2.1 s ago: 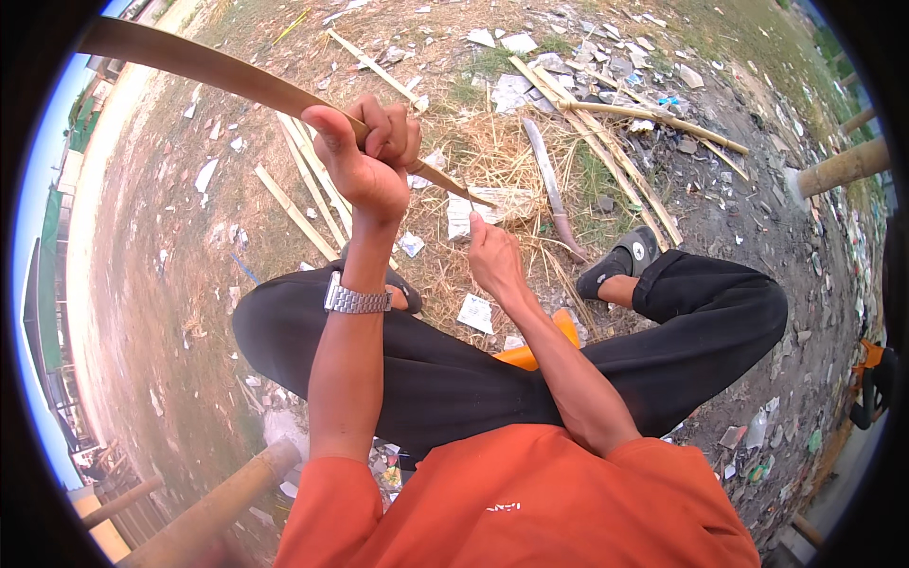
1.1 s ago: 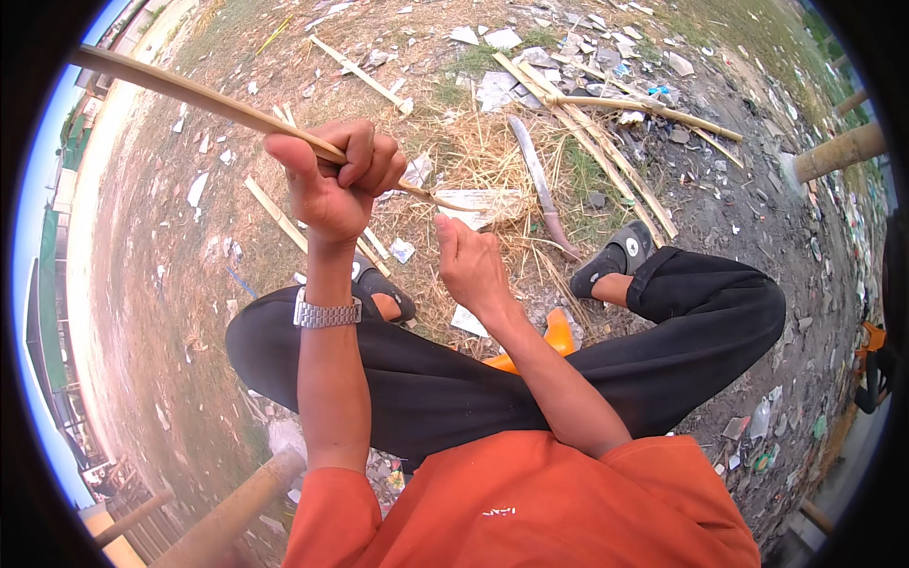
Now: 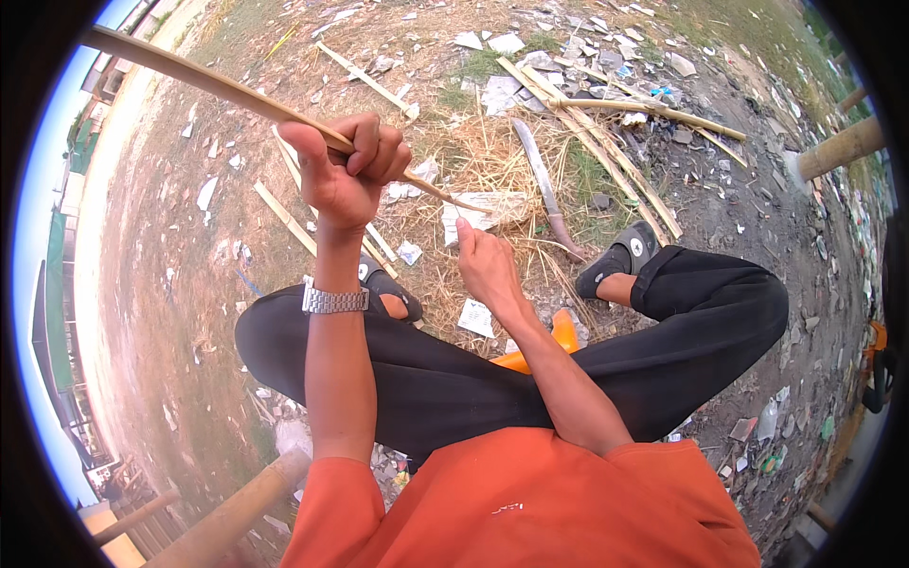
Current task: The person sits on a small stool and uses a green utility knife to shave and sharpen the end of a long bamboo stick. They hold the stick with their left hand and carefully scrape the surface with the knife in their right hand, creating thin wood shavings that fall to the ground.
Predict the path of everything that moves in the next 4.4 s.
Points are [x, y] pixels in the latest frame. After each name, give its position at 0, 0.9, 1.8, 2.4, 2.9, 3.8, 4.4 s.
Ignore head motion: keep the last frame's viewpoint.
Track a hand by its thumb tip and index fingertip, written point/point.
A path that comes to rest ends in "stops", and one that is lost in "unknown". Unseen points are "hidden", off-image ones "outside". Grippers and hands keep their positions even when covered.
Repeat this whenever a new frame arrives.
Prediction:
long bamboo stick: [273, 111] [255, 117] [274, 121] [268, 123] [268, 119] [278, 97] [264, 98]
green utility knife: [459, 216] [453, 215] [461, 239] [530, 239] [514, 265] stops
machete with brown handle: [544, 185] [544, 185] [544, 185] [544, 185] [546, 179] [466, 198] [501, 217]
left hand: [265, 138]/[347, 168] [252, 140]/[329, 163] [266, 140]/[338, 173] [266, 143]/[341, 169] [270, 135]/[346, 158] [273, 121]/[344, 147] [260, 114]/[330, 135]
right hand: [463, 228]/[466, 257] [457, 219]/[463, 243] [461, 224]/[472, 241] [532, 238]/[540, 249] [558, 240]/[569, 226] [511, 269]/[524, 267] [530, 273]/[544, 273]

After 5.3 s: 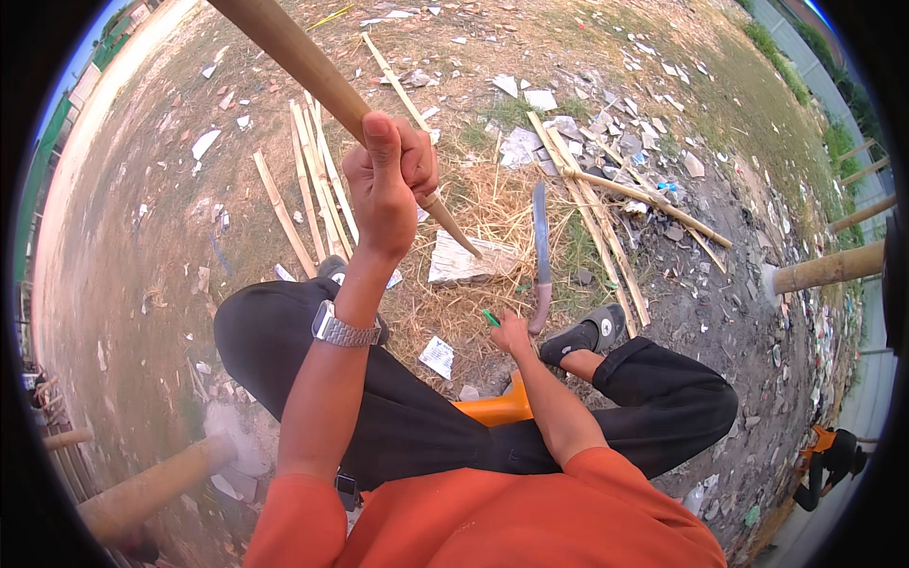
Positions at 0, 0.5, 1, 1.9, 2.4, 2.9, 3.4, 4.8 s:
long bamboo stick: [354, 114] [344, 114] [312, 142] [323, 138] [325, 144] [326, 150] [326, 144] [343, 138]
green utility knife: [491, 318] [513, 297] [469, 260] [465, 254] [476, 258] [481, 267] [474, 253] [473, 266]
left hand: [361, 120]/[401, 175] [352, 128]/[397, 178] [316, 157]/[376, 192] [324, 151]/[383, 188] unknown
right hand: [496, 330]/[503, 321] [521, 276]/[501, 295] [458, 277]/[470, 254] [442, 274]/[457, 272] [455, 275]/[466, 275] [460, 279]/[471, 278] [451, 265]/[464, 262] [456, 276]/[467, 276]

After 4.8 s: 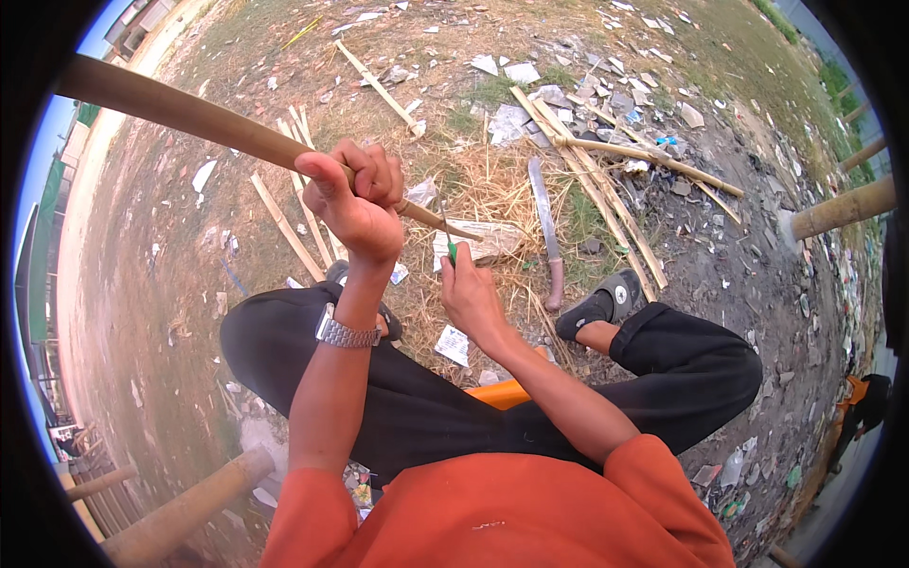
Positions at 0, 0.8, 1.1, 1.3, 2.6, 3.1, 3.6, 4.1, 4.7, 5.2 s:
long bamboo stick: [286, 153] [287, 150] [293, 150] [285, 150] [272, 151] [283, 142] [294, 133] [278, 149] [267, 167] [280, 165]
green utility knife: [452, 250] [458, 245] [463, 250] [468, 249] [493, 257] [493, 247] [491, 260] [458, 234] [450, 252] [447, 252]
right hand: [448, 262]/[460, 261] [453, 260]/[465, 260] [456, 262]/[466, 263] [463, 263]/[472, 265] [486, 264]/[495, 260] [482, 246]/[489, 248] [486, 243]/[478, 259] [449, 242]/[460, 237] [443, 261]/[456, 258] [444, 265]/[455, 264]

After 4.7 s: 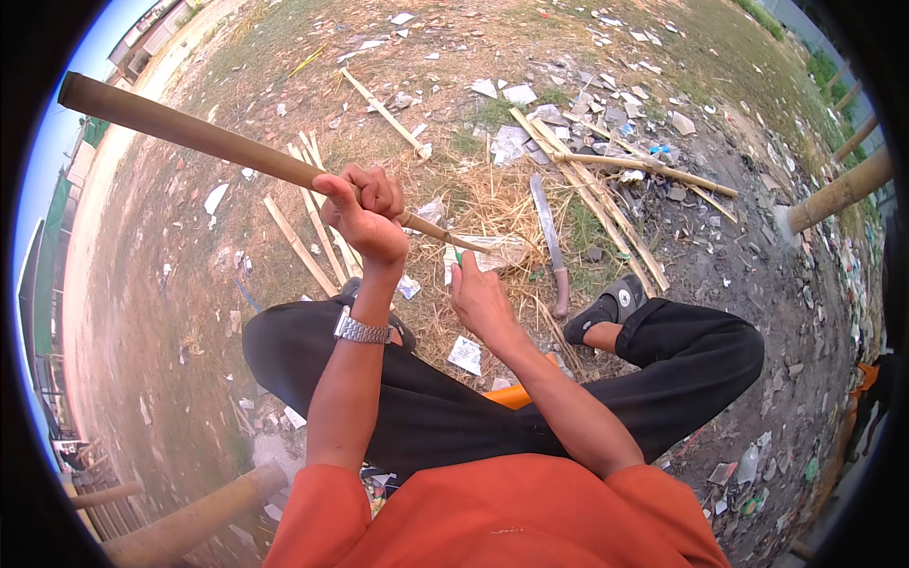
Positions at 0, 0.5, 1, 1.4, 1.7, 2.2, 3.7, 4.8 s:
long bamboo stick: [303, 173] [316, 171] [304, 170] [311, 169] [316, 166] [316, 164] [320, 161] [308, 157]
green utility knife: [460, 258] [458, 259] [461, 259] [488, 287] [480, 291] [448, 252] [477, 262] [485, 255]
left hand: [310, 182]/[364, 204] [327, 184]/[376, 203] [308, 179]/[363, 202] [318, 176]/[372, 199] [319, 176]/[372, 198] [320, 172]/[375, 196] [325, 170]/[377, 197] [314, 172]/[365, 196]
right hand: [454, 266]/[466, 264] [455, 271]/[465, 270] [464, 270]/[475, 268] [483, 284]/[491, 286] [479, 290]/[487, 293] [442, 258]/[452, 260] [472, 264]/[480, 270] [482, 260]/[491, 264]

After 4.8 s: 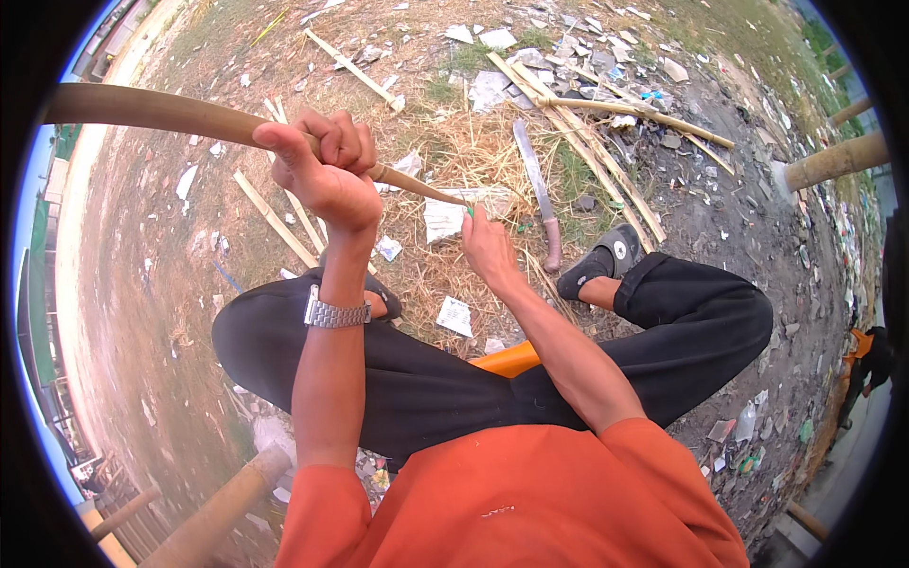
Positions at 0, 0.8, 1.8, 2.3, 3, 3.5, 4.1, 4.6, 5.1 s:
long bamboo stick: [244, 128] [242, 126] [251, 126] [236, 120] [241, 147] [237, 146] [249, 141] stops
green utility knife: [470, 212] [465, 219] [482, 214] [515, 216] [416, 206] [429, 213] [431, 208] [444, 211] [451, 212]
right hand: [467, 217]/[477, 221] [461, 226]/[467, 231] [477, 217]/[487, 220] [505, 209]/[513, 215] [411, 224]/[424, 219] [424, 225]/[436, 224] [431, 222]/[443, 221] [441, 222]/[451, 221] [446, 224]/[457, 223]

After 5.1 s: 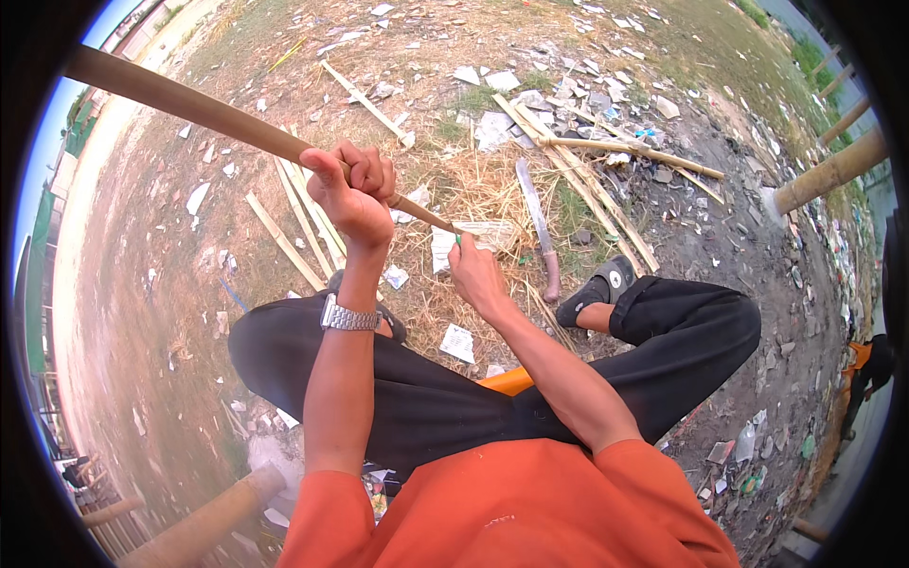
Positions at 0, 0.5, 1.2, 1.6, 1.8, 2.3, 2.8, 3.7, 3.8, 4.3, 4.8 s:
long bamboo stick: [291, 148] [293, 151] [291, 139] [290, 144] [300, 152] [271, 136] [320, 116] [289, 123] [281, 126] [287, 117] [296, 94]
green utility knife: [459, 239] [465, 238] [468, 244] [468, 235] [482, 240] [481, 237] [486, 237] [492, 256] [512, 255] [590, 289] [590, 289]
machete with brown handle: [541, 227] [541, 227] [541, 227] [541, 227] [541, 227] [541, 227] [541, 227] [541, 227] [541, 227] [541, 227] [529, 143]
left hand: [296, 163]/[353, 185] [302, 168]/[358, 190] [297, 152]/[349, 177] [294, 157]/[353, 181] [304, 166]/[361, 192] [281, 139]/[334, 167] [315, 128]/[373, 162] [295, 130]/[351, 159] [284, 136]/[340, 162] [291, 123]/[344, 154] [294, 100]/[339, 133]
right hand: [454, 249]/[464, 249] [462, 248]/[472, 248] [465, 242]/[474, 245] [462, 248]/[471, 248] [472, 254]/[480, 254] [476, 240]/[478, 245] [481, 249]/[489, 249] [488, 241]/[490, 250] [512, 241]/[508, 253] [547, 271]/[562, 262] [547, 207]/[557, 209]

